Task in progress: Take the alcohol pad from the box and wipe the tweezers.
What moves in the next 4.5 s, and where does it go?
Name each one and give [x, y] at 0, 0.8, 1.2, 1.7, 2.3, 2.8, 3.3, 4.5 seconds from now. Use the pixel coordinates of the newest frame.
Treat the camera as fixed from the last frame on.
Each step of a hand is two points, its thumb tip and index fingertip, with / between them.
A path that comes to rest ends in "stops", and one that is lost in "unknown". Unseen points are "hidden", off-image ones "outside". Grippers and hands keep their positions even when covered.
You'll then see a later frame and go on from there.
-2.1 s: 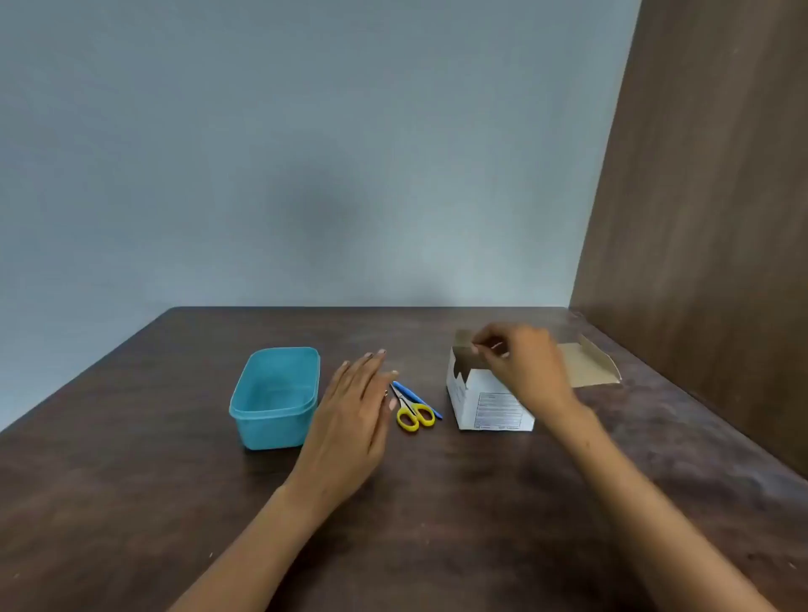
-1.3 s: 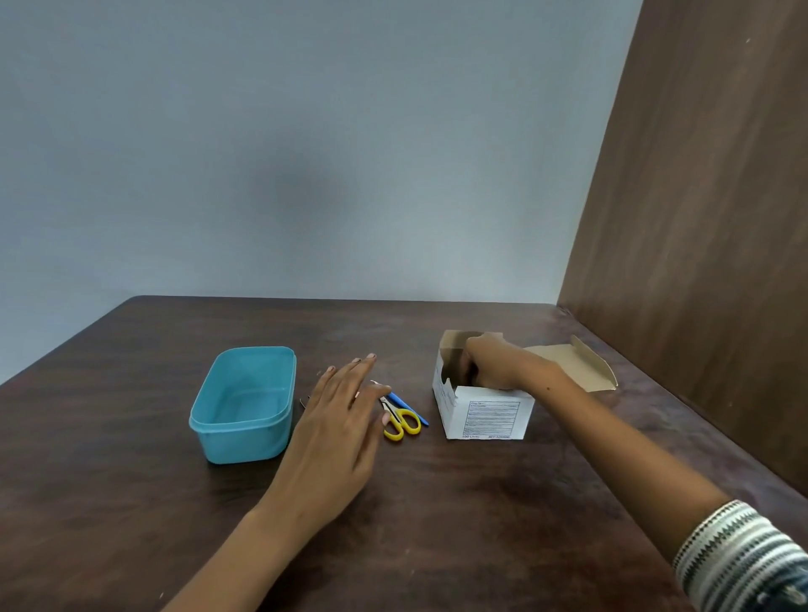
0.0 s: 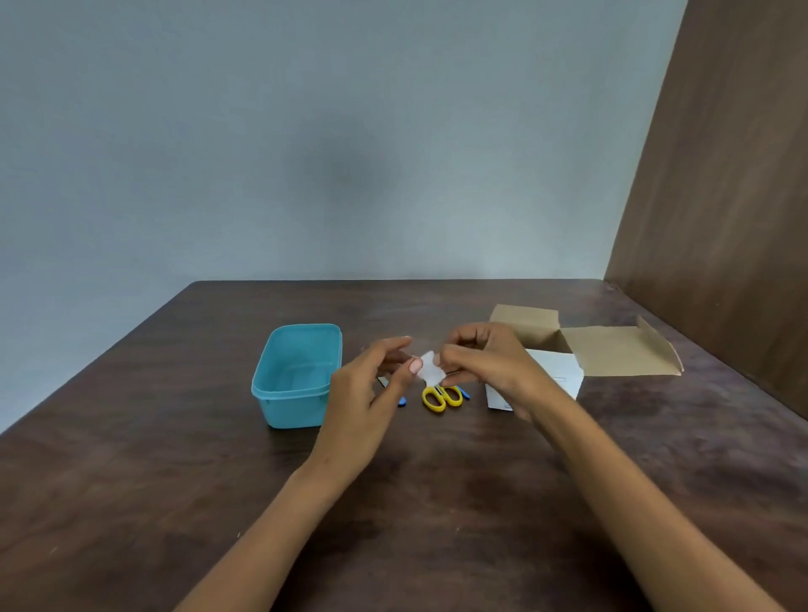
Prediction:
white alcohol pad: [431, 370] [423, 377] [420, 385] [421, 388] [421, 387] [424, 360] [429, 359] [414, 370]
metal tweezers: hidden [371, 404] [371, 404] [380, 390] [397, 388] [409, 377] [413, 377] [413, 365]
left hand: [418, 361]/[416, 337] [371, 372]/[390, 365] [358, 389]/[368, 356] [366, 402]/[377, 393] [378, 391]/[379, 382] [407, 382]/[417, 375] [415, 382]/[424, 375] [426, 379]/[397, 360]
right hand: [437, 359]/[435, 363] [426, 374]/[421, 366] [424, 380]/[416, 374] [423, 384]/[416, 374] [423, 380]/[416, 373] [427, 359]/[430, 348] [425, 358]/[439, 344] [412, 371]/[414, 368]

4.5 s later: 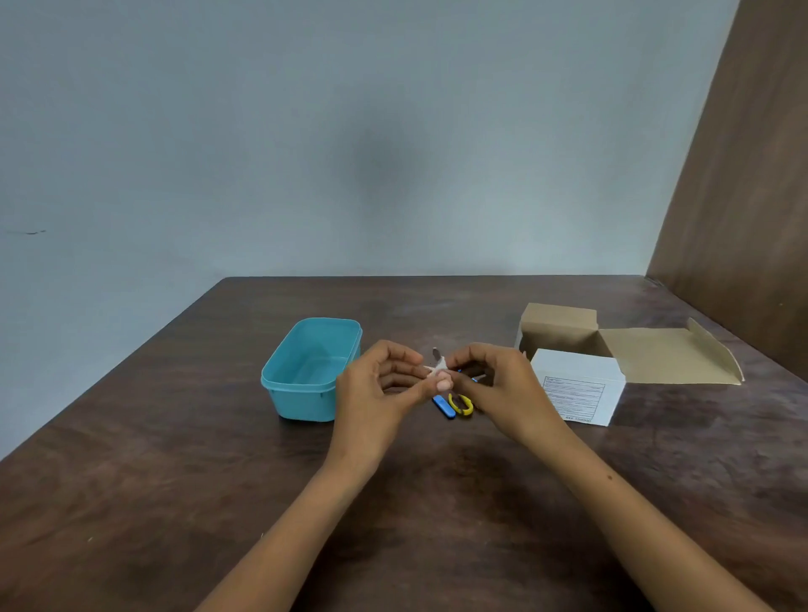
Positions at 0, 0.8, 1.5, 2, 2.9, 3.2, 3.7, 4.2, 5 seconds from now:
white alcohol pad: [439, 372] [458, 349] [462, 343] [449, 356] [468, 340] [460, 342] [439, 374] [449, 366] [469, 344]
metal tweezers: [438, 368] [443, 376] [441, 359] [448, 365] [447, 372] [437, 386] [429, 384] [433, 393] [430, 397]
left hand: [451, 383]/[421, 362] [440, 391]/[444, 376] [429, 381]/[432, 357] [438, 387]/[443, 371] [439, 390]/[441, 365] [437, 388]/[438, 378] [434, 389]/[427, 366] [434, 402]/[440, 355] [433, 402]/[430, 361]
right hand: [437, 373]/[439, 369] [455, 347]/[452, 352] [465, 343]/[464, 338] [446, 357]/[443, 365] [466, 339]/[462, 342] [459, 345]/[459, 342] [439, 373]/[441, 366] [444, 361]/[440, 361] [460, 336]/[457, 342]

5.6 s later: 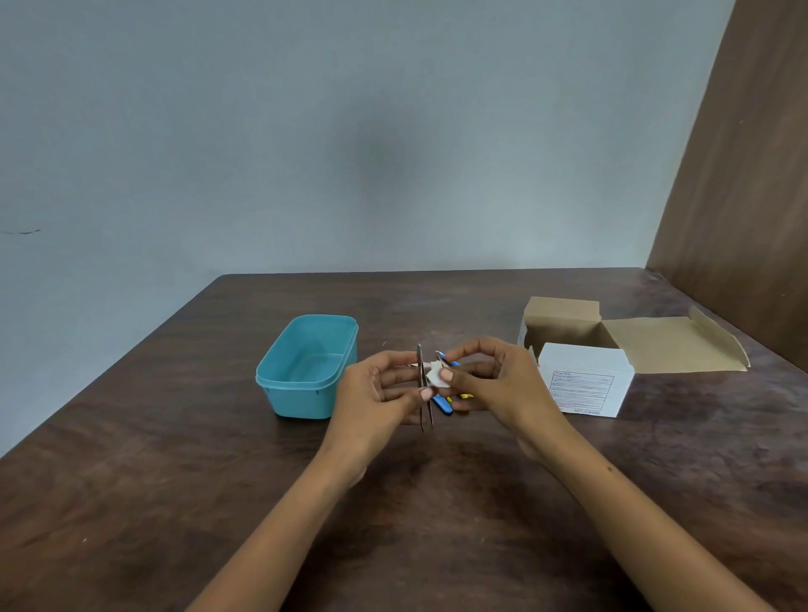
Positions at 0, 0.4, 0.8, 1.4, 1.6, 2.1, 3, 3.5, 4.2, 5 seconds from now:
white alcohol pad: [437, 375] [445, 364] [430, 370] [431, 376] [430, 379] [429, 387] [425, 379] [427, 378] [434, 393] [437, 384]
metal tweezers: [423, 386] [423, 388] [419, 393] [425, 386] [428, 390] [422, 377] [421, 367] [425, 368] [421, 367] [416, 370]
left hand: [431, 393]/[425, 355] [434, 393]/[420, 340] [419, 374]/[421, 354] [424, 369]/[436, 349] [421, 360]/[425, 347] [415, 357]/[423, 358] [415, 348]/[422, 356] [422, 355]/[426, 362] [419, 347]/[408, 343] [413, 349]/[411, 349]
right hand: [440, 372]/[442, 363] [444, 369]/[443, 360] [432, 371]/[428, 363] [429, 372]/[435, 367] [428, 378]/[444, 368] [426, 395]/[446, 381] [425, 381]/[457, 360] [425, 379]/[462, 356] [438, 396]/[464, 364] [437, 393]/[448, 372]

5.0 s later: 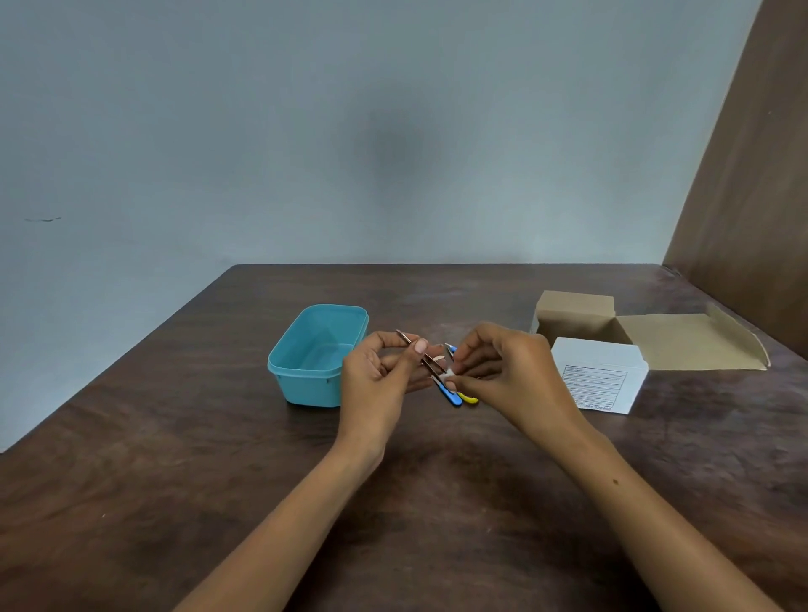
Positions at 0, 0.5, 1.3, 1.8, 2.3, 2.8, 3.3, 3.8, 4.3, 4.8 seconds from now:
white alcohol pad: [447, 376] [449, 380] [444, 370] [459, 361] [460, 356] [444, 369] [442, 383] stops
metal tweezers: [427, 361] [420, 357] [425, 363] [427, 362] [421, 358] [419, 359] [422, 363] [428, 370] [435, 374] [437, 381]
left hand: [424, 340]/[422, 340] [413, 335]/[413, 333] [420, 342]/[421, 342] [422, 341]/[424, 340] [414, 336]/[418, 335] [413, 337]/[417, 337] [415, 339]/[417, 340] [421, 345]/[426, 347] [429, 348]/[439, 359] [415, 343]/[436, 353]
right hand: [447, 385]/[458, 365] [452, 388]/[467, 370] [443, 372]/[460, 360] [462, 358]/[465, 349] [460, 354]/[455, 349] [457, 361]/[440, 354] [442, 385]/[447, 366] [451, 389]/[455, 374] [446, 378]/[460, 370] [443, 381]/[465, 371]

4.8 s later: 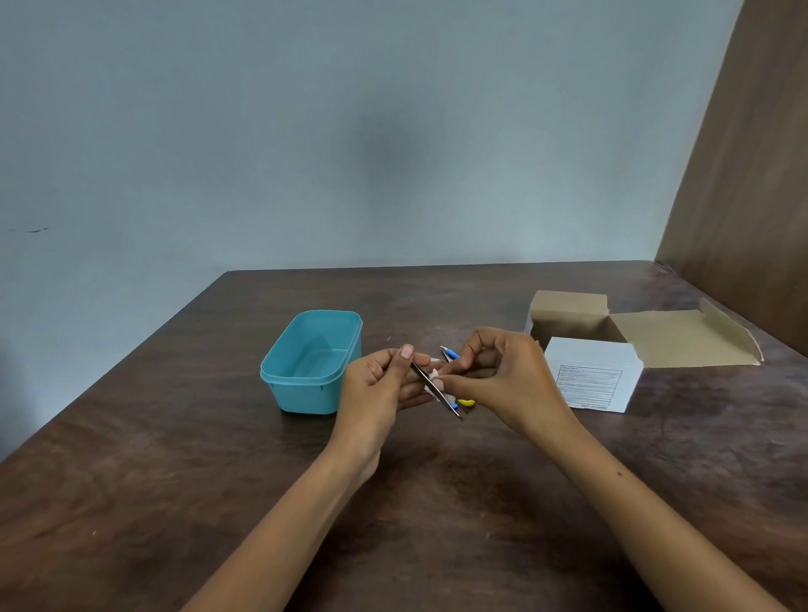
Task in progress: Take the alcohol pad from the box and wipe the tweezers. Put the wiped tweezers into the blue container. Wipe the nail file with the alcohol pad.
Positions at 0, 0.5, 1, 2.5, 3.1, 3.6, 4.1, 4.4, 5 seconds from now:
white alcohol pad: [434, 382] [434, 386] [439, 397] [444, 353] [446, 354] [454, 356] [467, 357] stops
metal tweezers: [432, 385] [436, 402] [434, 395] [381, 322] hidden hidden hidden hidden hidden
nail file with blue handle: [451, 403] [451, 403] [451, 403] [451, 403] [451, 403] [451, 403] [441, 394] [434, 405] [422, 380]
left hand: [408, 347]/[430, 356] [421, 356]/[446, 355] [418, 352]/[445, 354] [361, 273]/[378, 283] [359, 317]/[352, 333] [372, 305]/[375, 315] [421, 382]/[449, 360] [430, 388]/[446, 376] [432, 375]/[427, 359]
right hand: [437, 385]/[459, 374] [428, 382]/[467, 374] [429, 392]/[461, 380] [442, 348]/[451, 350] [452, 356]/[455, 355] [460, 355]/[463, 355] [463, 352]/[468, 344] [464, 354]/[463, 340] [463, 339]/[464, 340]

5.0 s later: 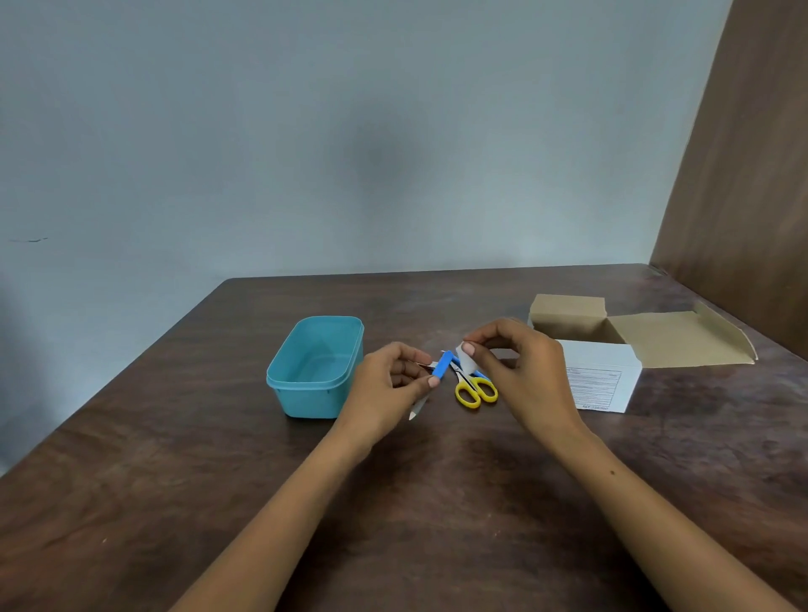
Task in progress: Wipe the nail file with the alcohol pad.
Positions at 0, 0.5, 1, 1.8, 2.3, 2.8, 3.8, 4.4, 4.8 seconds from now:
white alcohol pad: [466, 357] [456, 358] [452, 359] [443, 370] [441, 372] [457, 361] [461, 352] [452, 360] [451, 372]
nail file with blue handle: [432, 382] [435, 369] [431, 384] [433, 389] [432, 393] [435, 391] [440, 367] [444, 380] [452, 384]
left hand: [436, 379]/[431, 363] [440, 367]/[440, 354] [447, 377]/[435, 352] [445, 380]/[419, 358] [442, 383]/[409, 367] [443, 384]/[410, 371] [442, 374]/[448, 353] [450, 383]/[458, 364] [452, 385]/[461, 369]
right hand: [466, 343]/[468, 343] [455, 346]/[468, 344] [458, 356]/[459, 353] [449, 369]/[451, 362] [449, 371]/[448, 366] [461, 359]/[461, 356] [465, 350]/[467, 344] [459, 359]/[461, 355] [457, 366]/[457, 362]

